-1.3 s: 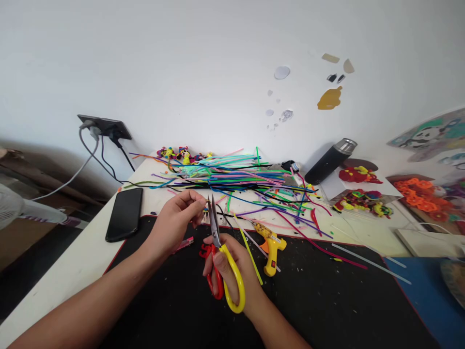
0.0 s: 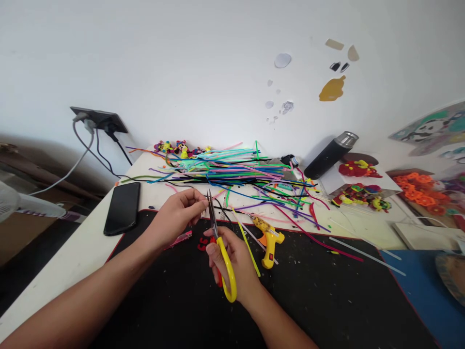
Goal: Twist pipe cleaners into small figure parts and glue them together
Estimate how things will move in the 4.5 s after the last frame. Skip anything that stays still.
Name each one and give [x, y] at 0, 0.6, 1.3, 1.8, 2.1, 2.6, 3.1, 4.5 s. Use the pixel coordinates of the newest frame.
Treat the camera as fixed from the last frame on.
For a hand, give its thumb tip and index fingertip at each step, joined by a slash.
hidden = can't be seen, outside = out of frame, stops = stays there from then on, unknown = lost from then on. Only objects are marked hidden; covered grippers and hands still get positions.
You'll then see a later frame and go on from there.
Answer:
scissors with red and yellow handles: [219, 245] [220, 246] [218, 247] [224, 251] [227, 259] [189, 299] [192, 295] [192, 295]
black pipe cleaner: [227, 215] [228, 218] [223, 222] [228, 227] [224, 226] [221, 223] [228, 250] [235, 257]
left hand: [212, 204]/[204, 208] [213, 206]/[205, 209] [212, 209]/[204, 212] [215, 213]/[208, 216] [201, 196]/[192, 201] [205, 201]/[197, 205] [215, 207]/[210, 213] [224, 216]/[217, 222]
right hand: [204, 241]/[204, 238] [200, 240]/[207, 248] [199, 239]/[204, 247] [208, 238]/[213, 249] [206, 261]/[212, 264] [179, 317]/[182, 297] [218, 206]/[216, 213] [220, 217]/[222, 222]

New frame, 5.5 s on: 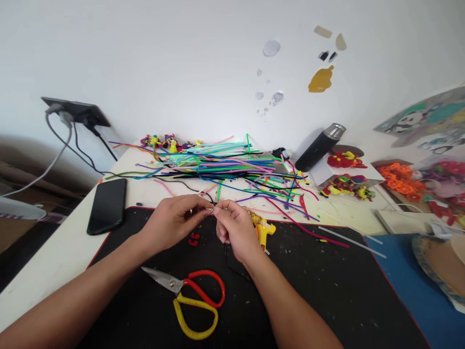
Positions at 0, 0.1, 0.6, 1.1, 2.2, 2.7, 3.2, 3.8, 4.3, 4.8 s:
left hand: [211, 211]/[212, 212] [211, 211]/[212, 213] [215, 216]/[208, 220] [213, 213]/[206, 218] [215, 211]/[207, 218] [217, 211]/[207, 218] [216, 209]/[205, 216] [214, 206]/[204, 219] [206, 208]/[198, 212] [191, 220]/[193, 222]

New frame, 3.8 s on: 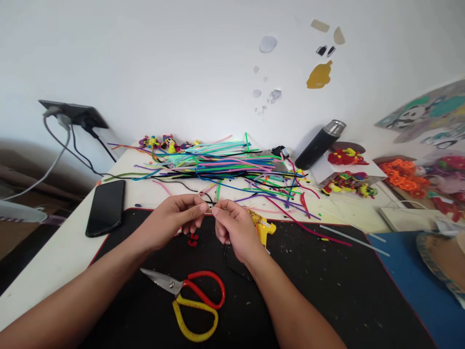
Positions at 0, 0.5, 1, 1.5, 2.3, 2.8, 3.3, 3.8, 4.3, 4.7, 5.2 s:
black pipe cleaner: [225, 248] [225, 247] [221, 247] [222, 249] [223, 248] [225, 247] [225, 260] [223, 253] [224, 258] [226, 260] [224, 254]
left hand: [212, 206]/[202, 219] [204, 208]/[197, 212] [191, 220]/[192, 222] [192, 222]/[194, 224] [208, 205]/[201, 208] [212, 211]/[206, 214] [205, 221]/[200, 222] [208, 216]/[202, 218] [208, 218]/[203, 217] [203, 224]/[198, 223] [208, 214]/[203, 216]
right hand: [212, 207]/[216, 214] [218, 202]/[222, 207] [216, 203]/[220, 209] [211, 206]/[216, 211] [209, 207]/[213, 214] [209, 210]/[212, 215] [205, 220]/[207, 223] [205, 212]/[208, 218] [206, 215]/[210, 220] [204, 223]/[207, 225] [206, 213]/[210, 218]

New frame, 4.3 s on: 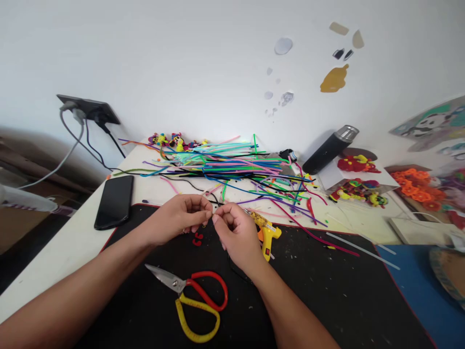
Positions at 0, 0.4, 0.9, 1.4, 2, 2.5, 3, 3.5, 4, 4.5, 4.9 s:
left hand: [215, 218]/[209, 218] [209, 225]/[204, 223] [215, 215]/[210, 216] [215, 216]/[209, 219] [214, 216]/[208, 218] [215, 217]/[208, 221] [215, 220]/[207, 223] [208, 226]/[203, 227] [209, 223]/[201, 224] [215, 218]/[207, 220] [209, 214]/[210, 215]
right hand: [213, 216]/[216, 220] [210, 223]/[213, 226] [213, 214]/[216, 218] [211, 215]/[215, 220] [210, 214]/[214, 219] [209, 217]/[215, 222] [210, 218]/[214, 222] [207, 226]/[210, 228] [207, 222]/[209, 224] [209, 217]/[213, 220] [212, 214]/[216, 220]

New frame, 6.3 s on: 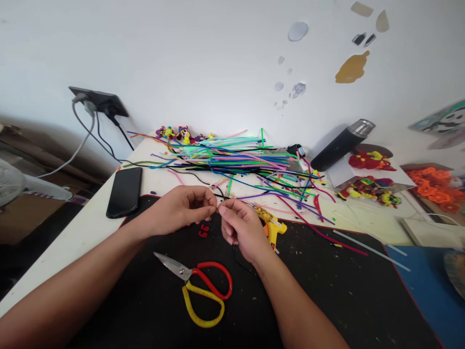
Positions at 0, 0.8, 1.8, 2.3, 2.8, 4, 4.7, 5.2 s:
black pipe cleaner: [234, 249] [234, 252] [234, 258] [234, 259] [232, 260] [235, 250] stops
left hand: [221, 213]/[213, 212] [216, 215]/[210, 216] [213, 217]/[210, 219] [213, 222]/[206, 219] [211, 223]/[207, 220] [220, 215]/[217, 212] [220, 208]/[218, 209] [218, 208]/[218, 211]
right hand: [218, 206]/[220, 213] [215, 210]/[218, 216] [214, 213]/[217, 218] [212, 215]/[217, 221] [212, 217]/[217, 222] [218, 208]/[222, 214] stops

